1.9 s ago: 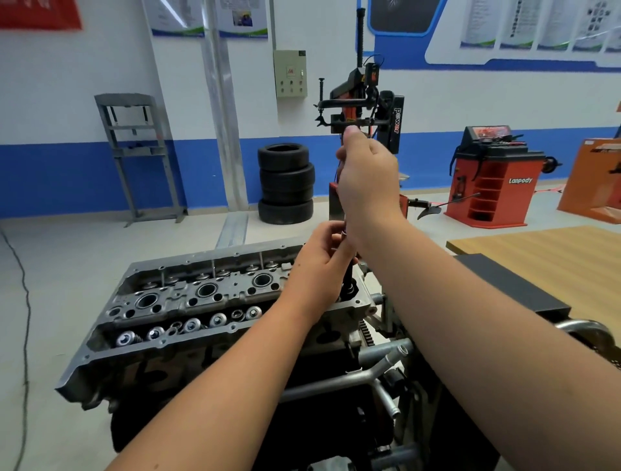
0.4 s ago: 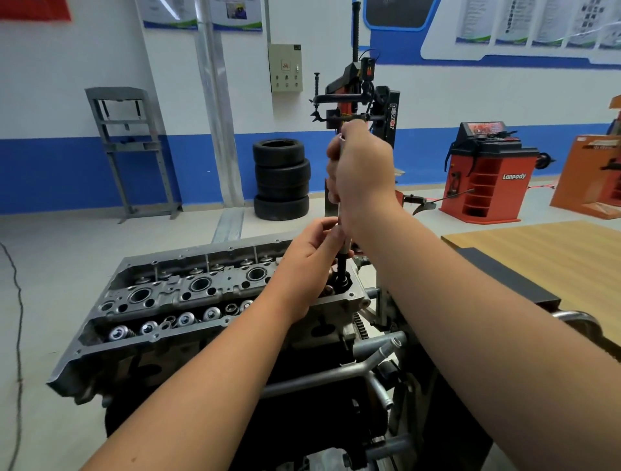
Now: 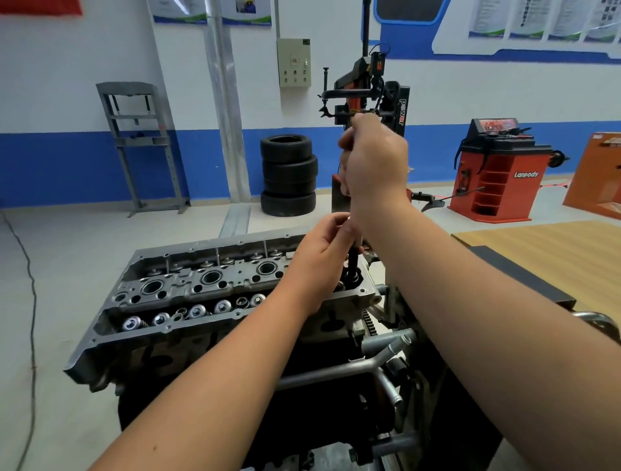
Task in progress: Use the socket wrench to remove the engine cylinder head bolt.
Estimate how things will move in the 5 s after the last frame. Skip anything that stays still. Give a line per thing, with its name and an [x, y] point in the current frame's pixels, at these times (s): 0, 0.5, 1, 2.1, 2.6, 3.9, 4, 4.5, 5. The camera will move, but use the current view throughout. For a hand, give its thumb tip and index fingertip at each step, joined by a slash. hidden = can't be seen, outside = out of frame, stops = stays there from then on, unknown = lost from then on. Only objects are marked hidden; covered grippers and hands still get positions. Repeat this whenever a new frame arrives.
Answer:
chrome socket wrench extension with black bit: [352, 218] [351, 206] [354, 205] [353, 246] [351, 205] stops
right hand: [354, 125]/[343, 152] [339, 113]/[343, 152] [338, 120]/[345, 149] [343, 128]/[337, 153] [334, 114]/[342, 148] [350, 117]/[349, 149] [344, 117]/[346, 150] [341, 116]/[343, 150] [344, 122]/[338, 155]

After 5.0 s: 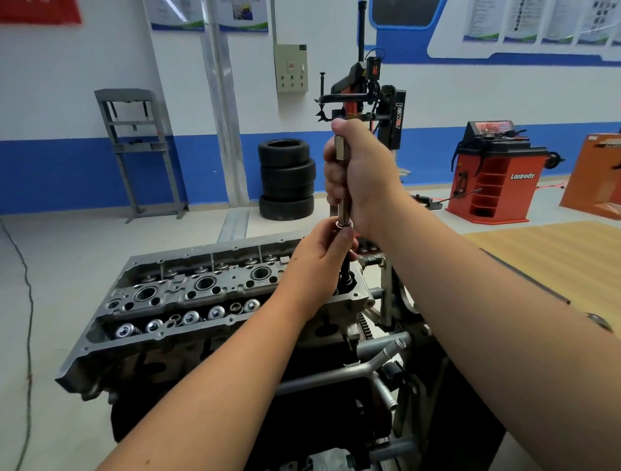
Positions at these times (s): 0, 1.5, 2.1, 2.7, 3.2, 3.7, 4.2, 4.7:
chrome socket wrench extension with black bit: [344, 210] [343, 210] [346, 210] [342, 210] [340, 222] [344, 212] [344, 209] [343, 221]
right hand: [333, 128]/[327, 161] [339, 131]/[324, 154] [338, 123]/[340, 155] [334, 125]/[327, 148] [332, 122]/[327, 150] [333, 116]/[337, 151] [336, 125]/[327, 155] [343, 111]/[336, 146]

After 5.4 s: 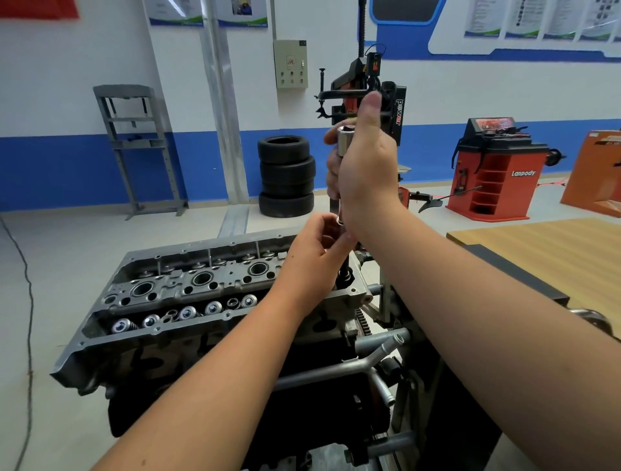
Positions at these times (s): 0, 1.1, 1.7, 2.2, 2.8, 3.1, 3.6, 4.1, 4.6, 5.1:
left hand: [357, 222]/[351, 222] [353, 220]/[353, 221] [349, 213]/[355, 213] [348, 216]/[352, 211] [335, 221]/[353, 221] [346, 224]/[365, 216] [353, 222]/[352, 218] [344, 220]/[355, 224] [339, 219]/[359, 215] [346, 218]/[362, 223]
right hand: [363, 94]/[331, 147] [348, 105]/[330, 142] [339, 125]/[324, 144] [348, 112]/[336, 140] [322, 123]/[341, 143] [335, 117]/[351, 144] [339, 124]/[328, 138] [334, 110]/[322, 144] [325, 117]/[324, 155] [323, 111]/[326, 142]

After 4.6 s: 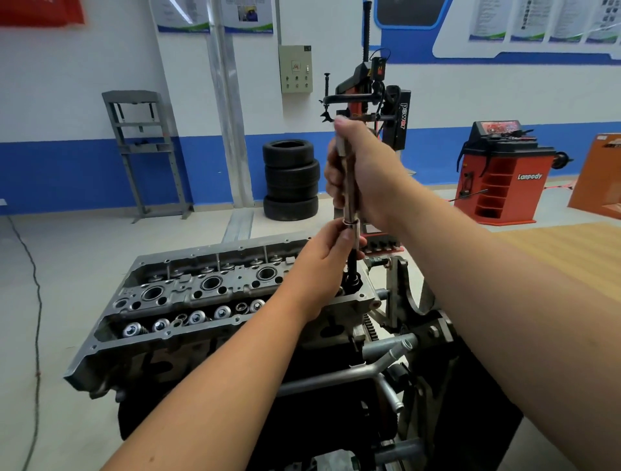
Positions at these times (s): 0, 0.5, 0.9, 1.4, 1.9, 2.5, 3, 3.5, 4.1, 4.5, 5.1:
chrome socket wrench extension with black bit: [350, 208] [349, 211] [346, 216] [345, 214] [343, 216] [348, 221] [349, 216] [344, 218] [344, 216] [353, 209] [360, 206]
left hand: [347, 225]/[367, 220] [354, 223]/[370, 229] [360, 224]/[358, 227] [352, 224]/[362, 221] [358, 223]/[364, 221] [350, 221]/[368, 219] [352, 220]/[364, 226] [357, 218]/[361, 225] [359, 222]/[354, 225] [354, 232]/[359, 228] [354, 226]/[370, 223]
right hand: [333, 124]/[333, 161] [332, 118]/[335, 148] [360, 108]/[336, 155] [362, 104]/[337, 153] [350, 110]/[331, 154] [344, 113]/[340, 144] [354, 112]/[343, 143] [342, 112]/[331, 147] [350, 117]/[322, 156] [345, 148]/[343, 164] [351, 207]/[353, 189]

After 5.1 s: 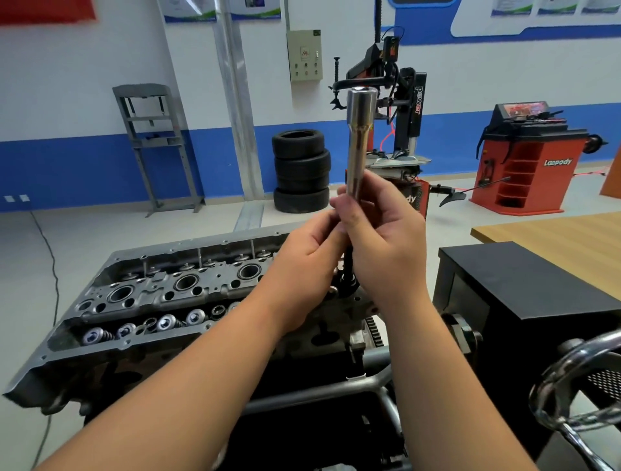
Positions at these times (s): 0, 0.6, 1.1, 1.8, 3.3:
chrome socket wrench extension with black bit: [354, 189] [350, 188] [348, 189] [345, 189] [226, 228]
left hand: [348, 215]/[368, 211] [354, 223]/[357, 221] [355, 223]/[361, 217] [348, 217]/[362, 205] [246, 219]/[247, 228]
right hand: [342, 190]/[344, 168] [338, 196]/[338, 174] [339, 197]/[341, 177] [345, 193]/[349, 160] [354, 277]/[344, 271]

